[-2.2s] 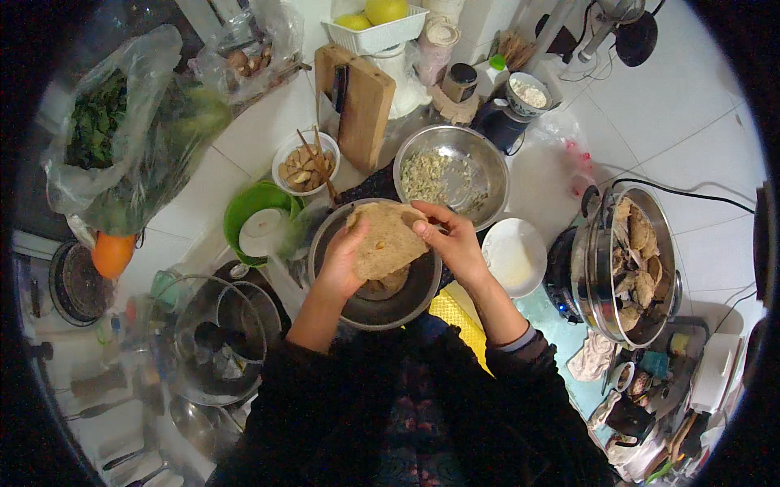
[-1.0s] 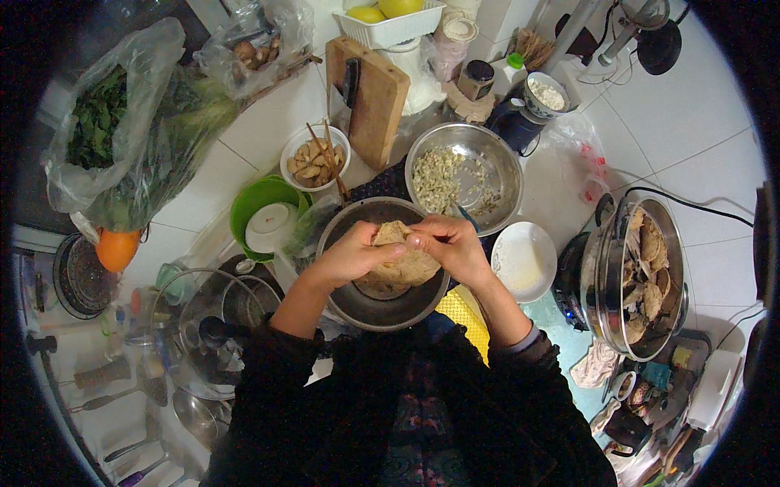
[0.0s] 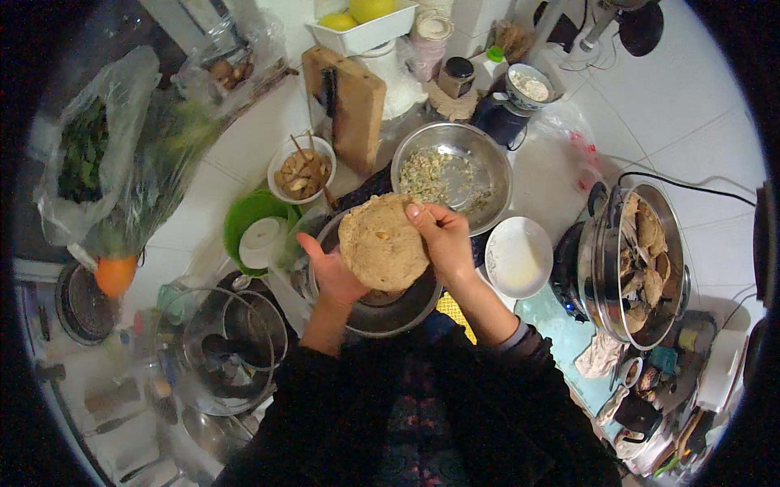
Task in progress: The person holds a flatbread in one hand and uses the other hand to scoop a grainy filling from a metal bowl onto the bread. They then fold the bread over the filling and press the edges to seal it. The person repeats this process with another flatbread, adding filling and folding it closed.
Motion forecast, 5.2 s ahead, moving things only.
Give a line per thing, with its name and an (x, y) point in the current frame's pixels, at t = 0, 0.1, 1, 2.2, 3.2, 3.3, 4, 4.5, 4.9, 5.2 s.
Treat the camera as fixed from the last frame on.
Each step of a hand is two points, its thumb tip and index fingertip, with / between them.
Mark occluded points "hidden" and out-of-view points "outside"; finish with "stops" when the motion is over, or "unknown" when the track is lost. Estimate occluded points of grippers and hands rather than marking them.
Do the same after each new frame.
brown dough flatbread: (384, 242) (384, 243) (365, 235) (418, 190) (379, 204) (381, 204) (423, 189) (421, 189) (399, 202) (395, 207)
metal spoon with teal handle: (450, 212) (450, 212) (452, 204) (439, 190) (448, 208) (446, 207) (452, 189) (438, 202) (465, 176) (448, 194)
left hand: (297, 233)/(373, 207) (313, 235)/(377, 211) (353, 241)/(357, 219) (389, 172)/(414, 165) (350, 194)/(369, 181) (353, 192)/(371, 179) (395, 167)/(420, 160) (394, 170)/(415, 162) (369, 182)/(395, 175) (365, 188)/(391, 181)
right hand: (413, 210)/(402, 217) (405, 218)/(404, 222) (459, 213)/(462, 207) (457, 216)/(458, 202) (453, 209)/(452, 216) (454, 209)/(451, 214) (465, 217)/(469, 200) (453, 234)/(452, 215) (470, 191)/(474, 186) (450, 195)/(451, 204)

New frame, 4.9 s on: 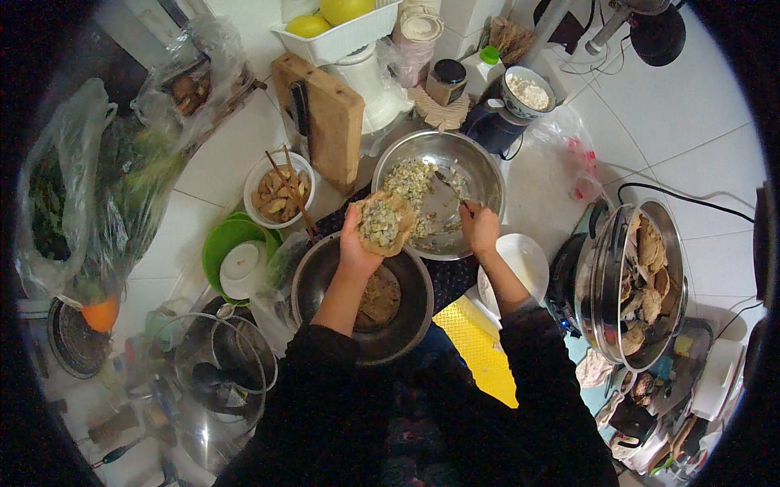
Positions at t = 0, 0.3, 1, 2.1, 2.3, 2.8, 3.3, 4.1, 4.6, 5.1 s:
brown dough flatbread: (384, 224) (380, 228) (391, 215) (414, 200) (411, 202) (396, 220) (397, 229) (413, 247) (425, 220) (435, 198)
metal spoon with teal handle: (456, 192) (437, 211) (451, 212) (432, 223) (432, 226) (445, 238) (444, 242) hidden hidden hidden
left hand: (351, 203)/(378, 194) (347, 209)/(375, 199) (357, 193)/(387, 185) (385, 180)/(409, 172) (379, 182)/(403, 172) (362, 196)/(393, 187) (361, 200)/(398, 195) (387, 219)/(418, 213) (384, 194)/(412, 184) (413, 187)/(412, 160)
right hand: (460, 207)/(465, 201) (439, 210)/(440, 219) (467, 220)/(456, 222) (451, 260)/(448, 235) (451, 261)/(451, 236) (453, 256)/(455, 245) (441, 261)/(451, 243) (446, 225)/(425, 221) (464, 204)/(444, 197) (474, 185)/(454, 172)

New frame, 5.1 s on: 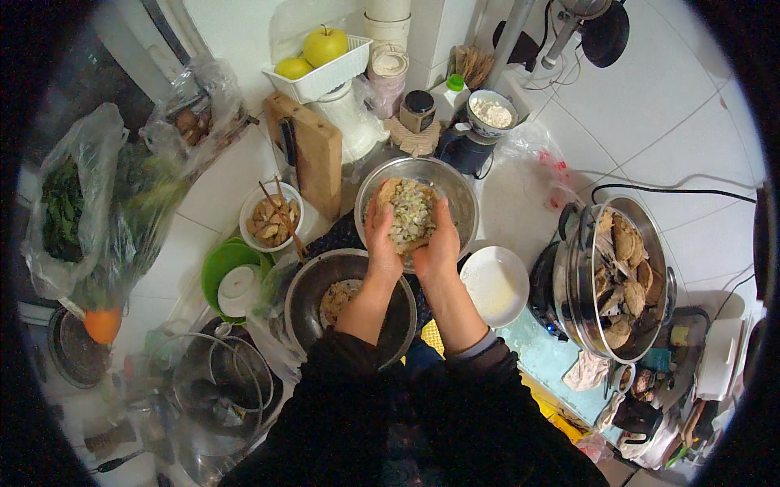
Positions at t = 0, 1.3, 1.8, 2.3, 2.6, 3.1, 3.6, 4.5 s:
brown dough flatbread: (409, 215) (414, 198) (407, 209) (398, 224) (394, 240) (396, 248) (398, 252) (402, 259)
left hand: (388, 205)/(387, 183) (409, 193)/(410, 180) (412, 196)/(415, 188) (391, 208)/(410, 194) (385, 225)/(411, 210) (389, 232)/(416, 217) (391, 237)/(417, 222) (401, 246)/(421, 217)
right hand: (444, 201)/(426, 191) (423, 194)/(424, 183) (417, 196)/(416, 187) (442, 210)/(440, 203) (429, 234)/(420, 218) (429, 241)/(427, 222) (430, 244)/(430, 229) (426, 245)/(426, 224)

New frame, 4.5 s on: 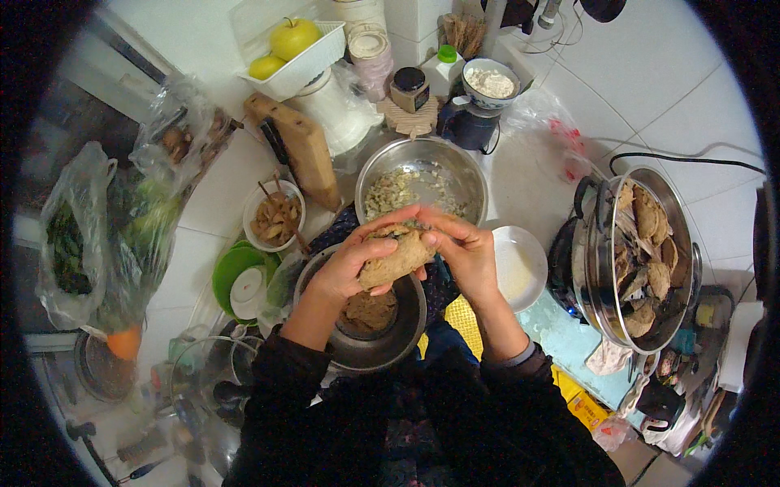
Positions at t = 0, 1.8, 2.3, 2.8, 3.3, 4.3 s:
brown dough flatbread: (396, 257) (401, 255) (405, 242) (407, 244) (409, 244) (388, 234)
left hand: (392, 244)/(416, 207) (386, 194)/(418, 210) (391, 256)/(392, 219) (382, 246)/(381, 221) (381, 235)/(383, 218) (396, 245)/(398, 202)
right hand: (422, 239)/(421, 215) (414, 272)/(405, 227) (411, 257)/(414, 220) (408, 256)/(413, 220) (407, 250)/(415, 217) (410, 237)/(408, 210)

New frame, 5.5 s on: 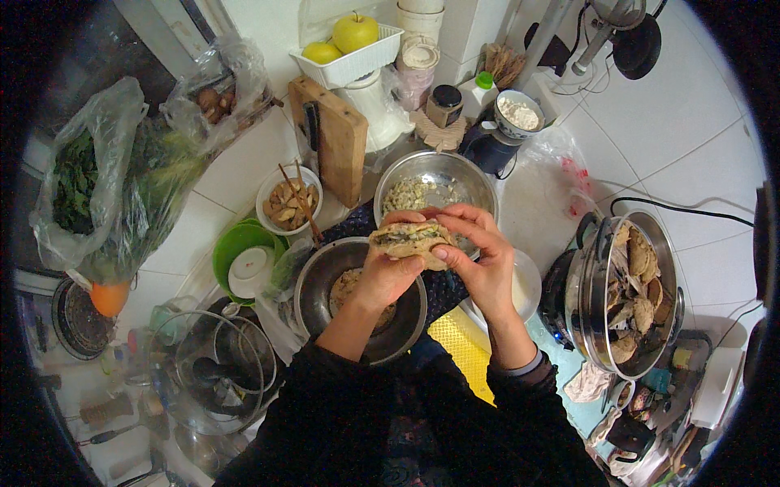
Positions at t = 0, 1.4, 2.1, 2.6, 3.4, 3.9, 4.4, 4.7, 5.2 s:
brown dough flatbread: (412, 241) (431, 241) (437, 245) stops
left hand: (420, 263)/(417, 213) (424, 248)/(425, 210) (418, 251)/(422, 233) (421, 243)/(421, 234) (416, 237)/(424, 222) (422, 244)/(427, 224) (425, 247)/(430, 218) (404, 261)/(396, 208) (410, 251)/(408, 233)
right hand: (434, 252)/(441, 222) (431, 255)/(439, 213) (430, 262)/(439, 219) (429, 262)/(441, 219) (424, 262)/(437, 222) (421, 266)/(434, 223) (422, 259)/(434, 221) (436, 257)/(443, 216) (438, 259)/(447, 218)

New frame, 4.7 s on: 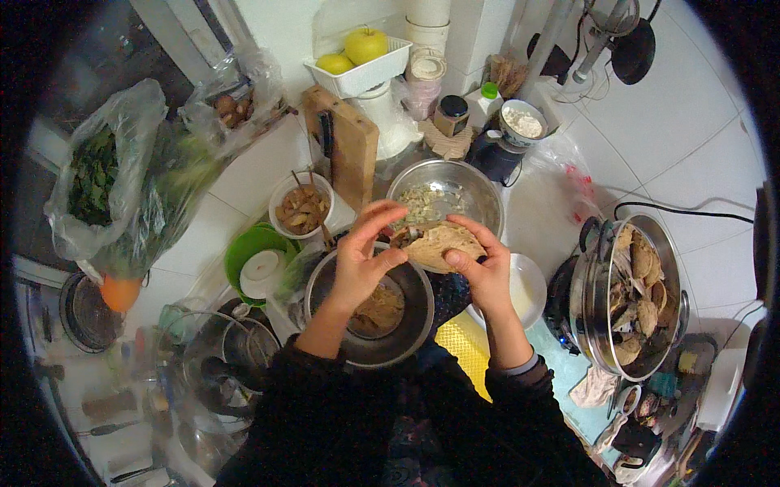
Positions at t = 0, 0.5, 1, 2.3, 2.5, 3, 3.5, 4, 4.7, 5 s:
brown dough flatbread: (441, 246) (446, 248) (447, 247) (449, 251) (444, 248) (450, 245) (459, 239) (461, 239) (458, 247) (451, 253)
left hand: (413, 259)/(406, 209) (418, 250)/(416, 232) (414, 239)/(420, 234) (427, 247)/(431, 212) (426, 245)/(443, 205) (436, 220)/(435, 210) (436, 205)/(439, 195) (449, 210)/(461, 204) (460, 276)/(458, 192) (456, 275)/(455, 216)
right hand: (443, 256)/(450, 218) (445, 258)/(454, 220) (442, 257)/(451, 220) (453, 256)/(449, 222) (450, 254)/(449, 220) (448, 252)/(454, 220) (466, 245)/(470, 220) (467, 245)/(472, 221) (457, 259)/(465, 222) (453, 274)/(464, 219)

